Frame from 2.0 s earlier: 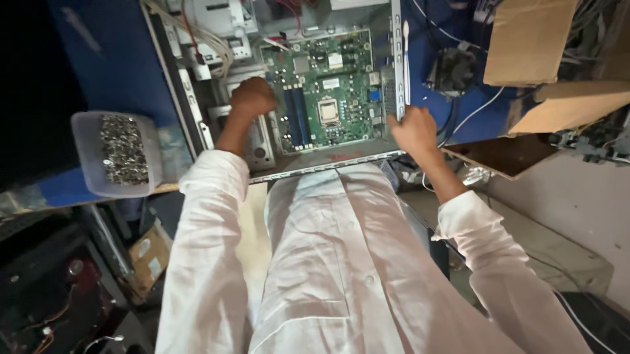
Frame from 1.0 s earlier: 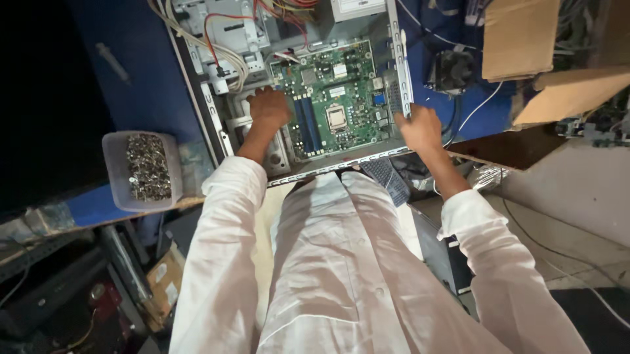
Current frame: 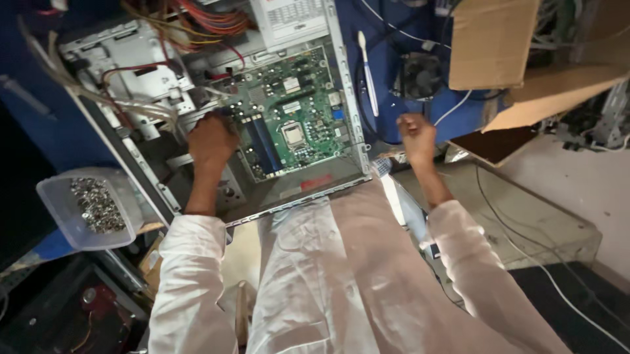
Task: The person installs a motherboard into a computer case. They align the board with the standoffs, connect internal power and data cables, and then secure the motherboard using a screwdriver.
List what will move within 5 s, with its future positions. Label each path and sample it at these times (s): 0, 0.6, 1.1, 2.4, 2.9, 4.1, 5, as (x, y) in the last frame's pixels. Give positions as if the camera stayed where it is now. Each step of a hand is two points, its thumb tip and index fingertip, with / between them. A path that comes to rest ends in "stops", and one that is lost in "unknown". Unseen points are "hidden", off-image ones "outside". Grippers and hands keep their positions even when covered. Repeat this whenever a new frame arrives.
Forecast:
green motherboard: (285, 114) (286, 113) (285, 114) (306, 113) stops
left hand: (234, 130)/(219, 128) (233, 129)/(221, 124) (230, 128)/(218, 127) (269, 135)/(257, 130) (274, 137)/(262, 133) (265, 137)/(254, 133) (267, 138)/(257, 135)
right hand: (398, 114)/(398, 112) (365, 84)/(358, 75) (466, 74)/(463, 74) (280, 72)/(274, 69) (275, 72)/(265, 64) (264, 74)/(258, 68) (272, 77)/(270, 72)

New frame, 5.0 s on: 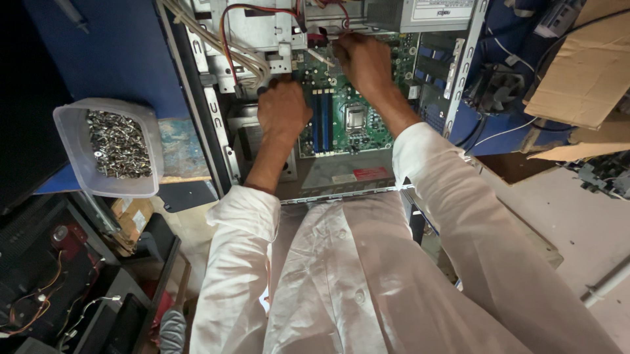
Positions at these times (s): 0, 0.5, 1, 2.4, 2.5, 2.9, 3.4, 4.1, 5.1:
green motherboard: (354, 96) (353, 95) (353, 94) (354, 94) (353, 94) (351, 89) (349, 82) (325, 75) (349, 84)
left hand: (306, 110)/(295, 103) (305, 107)/(295, 103) (303, 107)/(294, 103) (305, 108)/(295, 100) (303, 106)/(295, 101) (303, 100)/(291, 88) (297, 84)/(285, 69) (267, 72)/(256, 64) (285, 66)/(278, 65)
right hand: (335, 46)/(334, 40) (336, 45)/(334, 33) (336, 45)/(332, 37) (336, 50)/(336, 49) (335, 46)/(336, 46) (335, 41)/(335, 34) (463, 110)/(460, 110) (426, 114)/(426, 104) (392, 90)/(395, 83)

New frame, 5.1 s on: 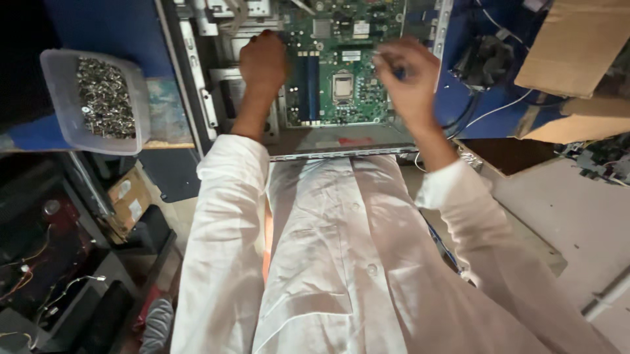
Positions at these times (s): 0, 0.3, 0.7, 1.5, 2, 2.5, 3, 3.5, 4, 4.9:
left hand: (279, 44)/(272, 43) (284, 45)/(280, 40) (291, 55)/(286, 46) (298, 64)/(292, 52) (298, 65)/(292, 51) (301, 67)/(294, 54) (298, 63)/(293, 52) (299, 63)/(291, 47) (300, 65)/(292, 51) (301, 67)/(292, 53)
right hand: (380, 60)/(383, 51) (337, 42)/(337, 34) (335, 52)/(329, 44) (332, 53)/(331, 46) (334, 57)/(325, 44) (334, 56)/(326, 45) (333, 57)/(327, 45) (332, 55)/(327, 45) (332, 54)/(327, 45) (327, 52)/(326, 43)

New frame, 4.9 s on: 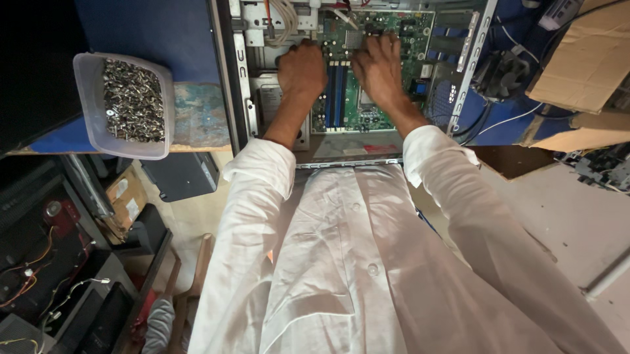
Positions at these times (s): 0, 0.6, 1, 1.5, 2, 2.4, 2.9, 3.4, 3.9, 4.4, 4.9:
green motherboard: (368, 72) (368, 72) (366, 72) (357, 67) (349, 63) (352, 67) (360, 68) (363, 72) (365, 72) (364, 72) (355, 67)
left hand: (319, 72)/(311, 57) (315, 66)/(311, 55) (318, 70)/(310, 53) (298, 57)/(295, 51) (294, 54)/(281, 49) (293, 52)/(283, 45) (296, 44)/(290, 35) (304, 55)/(298, 48) (300, 43)/(301, 43) (305, 49)/(301, 43) (300, 52)/(291, 48)
right hand: (349, 59)/(349, 50) (352, 60)/(351, 53) (351, 61)/(353, 53) (410, 127)/(420, 116) (446, 94)/(452, 83) (453, 92)/(455, 83) (459, 94)/(463, 92) (504, 109)/(508, 105) (371, 114)/(368, 105) (367, 120)/(361, 112) (468, 96)/(471, 96)

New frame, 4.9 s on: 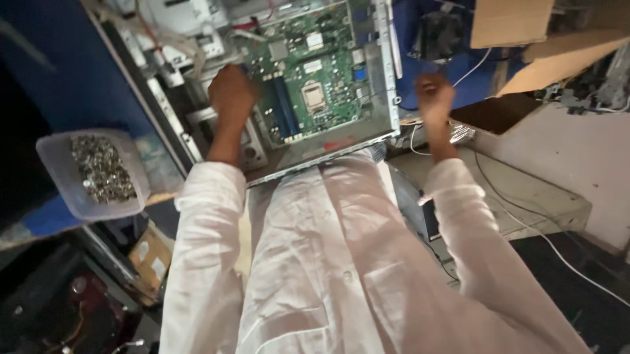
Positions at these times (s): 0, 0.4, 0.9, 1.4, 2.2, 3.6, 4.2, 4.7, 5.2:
green-handled screwdriver: hidden hidden hidden (361, 60) (312, 19) (286, 6) outside (287, 3) (286, 1)
left hand: (250, 78)/(241, 78) (241, 83)/(230, 82) (241, 83)/(234, 82) (251, 71)/(250, 70) (262, 76)/(260, 71) (281, 62)/(275, 45) (294, 13)/outside (300, 25)/(288, 2) (287, 15)/outside
right hand: (422, 66)/(424, 65) (384, 77)/(388, 65) (378, 71)/(378, 67) (379, 59)/(378, 43) (339, 18)/(328, 14) outside (289, 7)/outside (296, 20)/outside (286, 20)/outside

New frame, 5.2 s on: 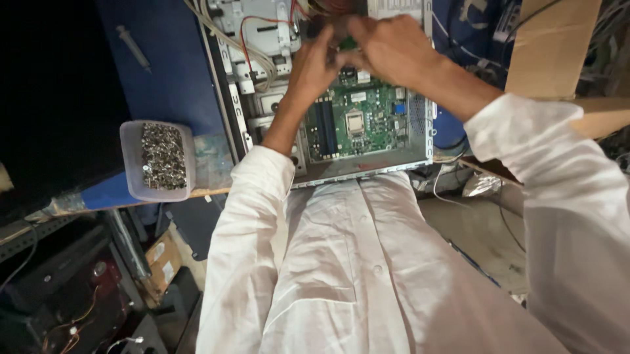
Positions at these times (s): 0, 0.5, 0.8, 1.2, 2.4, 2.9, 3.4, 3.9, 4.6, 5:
green-handled screwdriver: (348, 44) (352, 56) hidden hidden hidden hidden hidden hidden hidden hidden
left hand: (345, 55)/(339, 28) (345, 61)/(346, 38) (360, 65)/(350, 42) (343, 65)/(343, 49) (348, 36)/(340, 27) (360, 36)/(345, 17) (358, 53)/(341, 12) (318, 140)/(307, 122) stops
right hand: (347, 58)/(360, 35) (355, 65)/(354, 37) (354, 56)/(353, 34) (357, 66)/(349, 54) (318, 55)/(330, 48) (306, 34)/(336, 45) (328, 10)/(349, 34) (389, 64)/(392, 92) (371, 70)/(380, 96) (353, 79)/(367, 100)

